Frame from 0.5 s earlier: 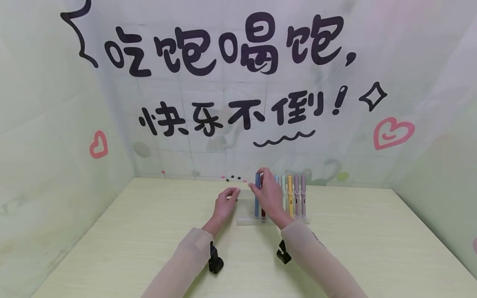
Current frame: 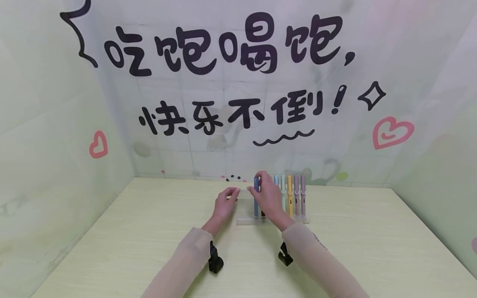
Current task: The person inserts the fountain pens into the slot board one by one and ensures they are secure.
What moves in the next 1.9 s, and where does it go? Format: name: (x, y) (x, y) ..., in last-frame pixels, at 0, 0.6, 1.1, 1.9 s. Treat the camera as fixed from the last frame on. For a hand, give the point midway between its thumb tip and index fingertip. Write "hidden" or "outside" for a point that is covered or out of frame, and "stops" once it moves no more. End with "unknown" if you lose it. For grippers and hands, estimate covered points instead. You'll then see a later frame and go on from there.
right hand: (245, 182) (250, 182) (249, 183) (260, 182)

